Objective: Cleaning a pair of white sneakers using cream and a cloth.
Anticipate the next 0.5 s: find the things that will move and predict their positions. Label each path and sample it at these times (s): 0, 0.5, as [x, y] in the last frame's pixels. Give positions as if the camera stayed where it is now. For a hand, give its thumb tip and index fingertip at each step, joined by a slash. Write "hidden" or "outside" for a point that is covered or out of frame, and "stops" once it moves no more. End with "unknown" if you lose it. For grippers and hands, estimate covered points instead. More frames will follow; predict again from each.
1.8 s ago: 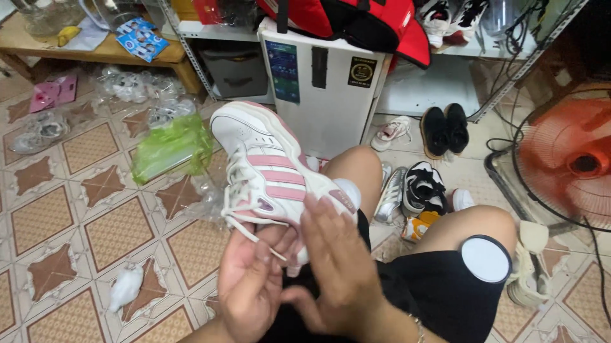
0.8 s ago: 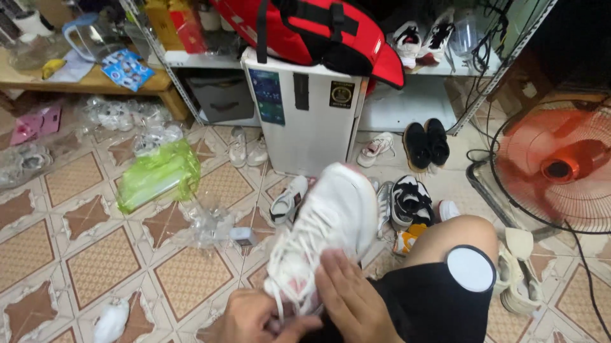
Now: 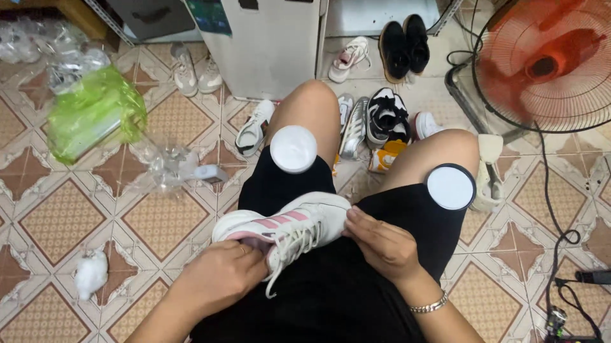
white sneaker with pink stripes: [284, 229] [297, 235]
left hand: [259, 275]/[264, 263] [270, 289]/[271, 275]
right hand: [345, 234]/[346, 217] [257, 294]/[228, 244]

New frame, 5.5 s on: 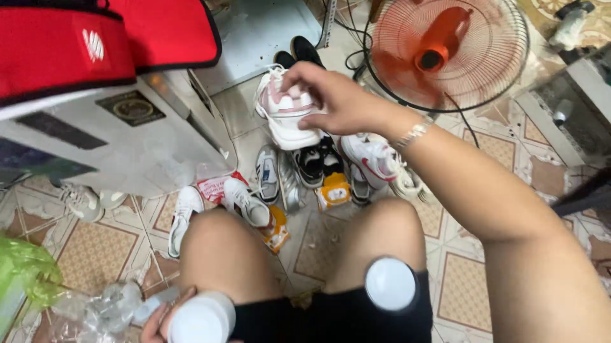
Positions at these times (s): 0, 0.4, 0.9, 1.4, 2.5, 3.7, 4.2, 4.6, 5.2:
white sneaker with pink stripes: [288, 107] [336, 270] outside outside outside outside outside outside outside
left hand: outside/[165, 324] outside outside outside outside outside outside outside outside
right hand: [303, 134]/[286, 98] outside outside outside outside outside outside outside outside

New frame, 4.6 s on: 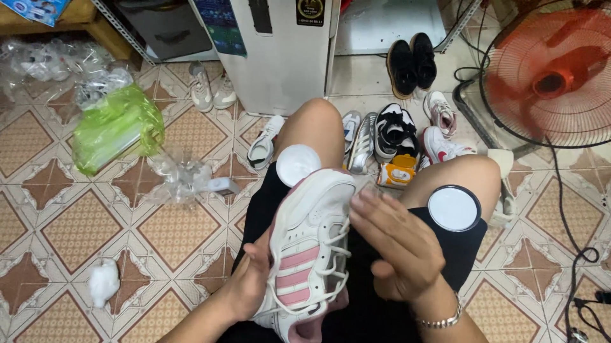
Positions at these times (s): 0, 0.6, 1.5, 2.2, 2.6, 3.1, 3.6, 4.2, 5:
white sneaker with pink stripes: [307, 255] [305, 255] [300, 255] [291, 245] [294, 246] [245, 249] [235, 247] [257, 249] [273, 248]
left hand: [245, 245]/[302, 209] [251, 248]/[304, 219] [256, 230]/[304, 233] [245, 225]/[311, 223] [252, 231]/[317, 242] [220, 237]/[274, 222] [182, 234]/[252, 218] [212, 221]/[270, 213] [237, 236]/[282, 234]
right hand: [365, 259]/[349, 208] [348, 265]/[324, 212] [363, 242]/[338, 195] [352, 285]/[318, 233] [379, 275]/[342, 209] [336, 269]/[321, 249] [289, 203]/[295, 167] [280, 276]/[284, 241] [294, 307]/[265, 248]

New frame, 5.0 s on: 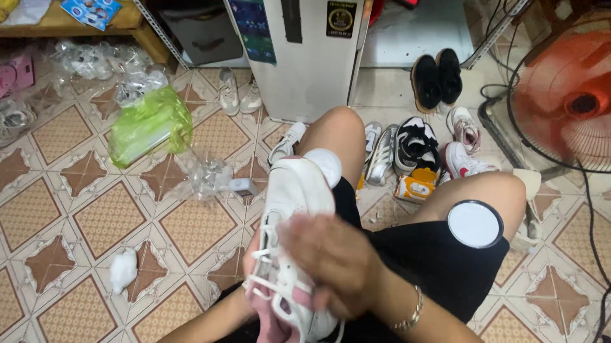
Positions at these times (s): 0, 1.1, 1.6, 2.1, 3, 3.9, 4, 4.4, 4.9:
white sneaker with pink stripes: [294, 248] [286, 256] [281, 251] [253, 247] [242, 209] [252, 203] [250, 207] [261, 222] [272, 220]
left hand: [261, 234]/[304, 235] [252, 232]/[295, 234] [241, 308]/[287, 306] [201, 234]/[270, 223] [210, 210]/[220, 176] [242, 231]/[232, 191] [235, 227]/[229, 191] [232, 232]/[238, 195] [245, 233]/[244, 194]
right hand: [315, 304]/[289, 246] [315, 326]/[282, 294] [314, 303]/[286, 282] [321, 208]/[332, 180] [272, 292]/[267, 237] [258, 279]/[264, 212] [267, 288]/[260, 235] [279, 306]/[262, 256] [274, 295]/[271, 228]

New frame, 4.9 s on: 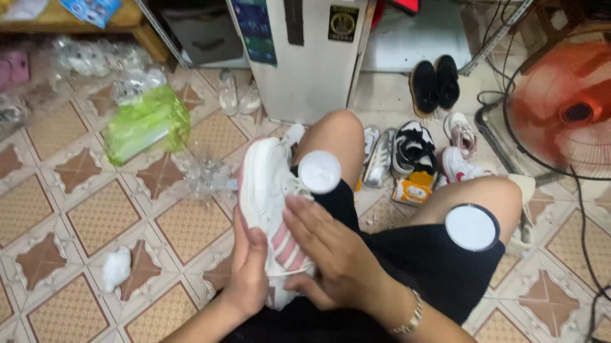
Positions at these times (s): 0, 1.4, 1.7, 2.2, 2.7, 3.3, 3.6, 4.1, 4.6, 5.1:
white sneaker with pink stripes: [280, 219] [234, 199] [221, 199] [202, 193] [219, 205] [236, 211] [238, 205] [231, 200] [230, 206] [233, 215]
left hand: [253, 231]/[251, 193] [226, 229]/[188, 193] [210, 222]/[183, 191] [150, 187]/[159, 162] [170, 182]/[230, 167] [191, 195]/[231, 181] [195, 197]/[211, 179] [193, 200]/[199, 177] [186, 201]/[236, 175] [177, 212]/[226, 172]
right hand: [282, 295]/[280, 227] [281, 289]/[290, 227] [285, 289]/[281, 239] [319, 207]/[344, 176] [314, 215]/[327, 176] [282, 281]/[273, 251] [279, 284]/[265, 250] [273, 283]/[256, 244] [275, 287]/[272, 236] [271, 290]/[269, 233]

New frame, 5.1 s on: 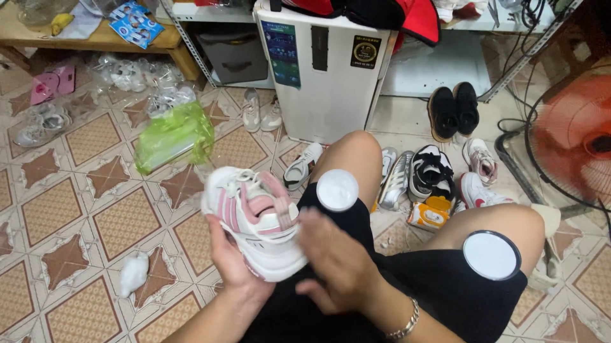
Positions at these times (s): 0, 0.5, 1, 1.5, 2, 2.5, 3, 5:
white sneaker with pink stripes: [254, 219] [253, 211] [268, 210] [237, 200] [259, 222] [275, 224] [272, 222] hidden
left hand: [203, 213]/[249, 178] [223, 196]/[274, 187] [227, 202]/[285, 193] [190, 194]/[238, 169] [225, 213]/[275, 200] [238, 217]/[289, 204] [243, 204]/[291, 204] unknown
right hand: [288, 294]/[289, 238] [295, 315]/[284, 255] [274, 305]/[288, 260] [322, 227]/[337, 200] [327, 223]/[344, 194] [287, 315]/[283, 251] [297, 340]/[290, 276] [317, 297]/[328, 253]

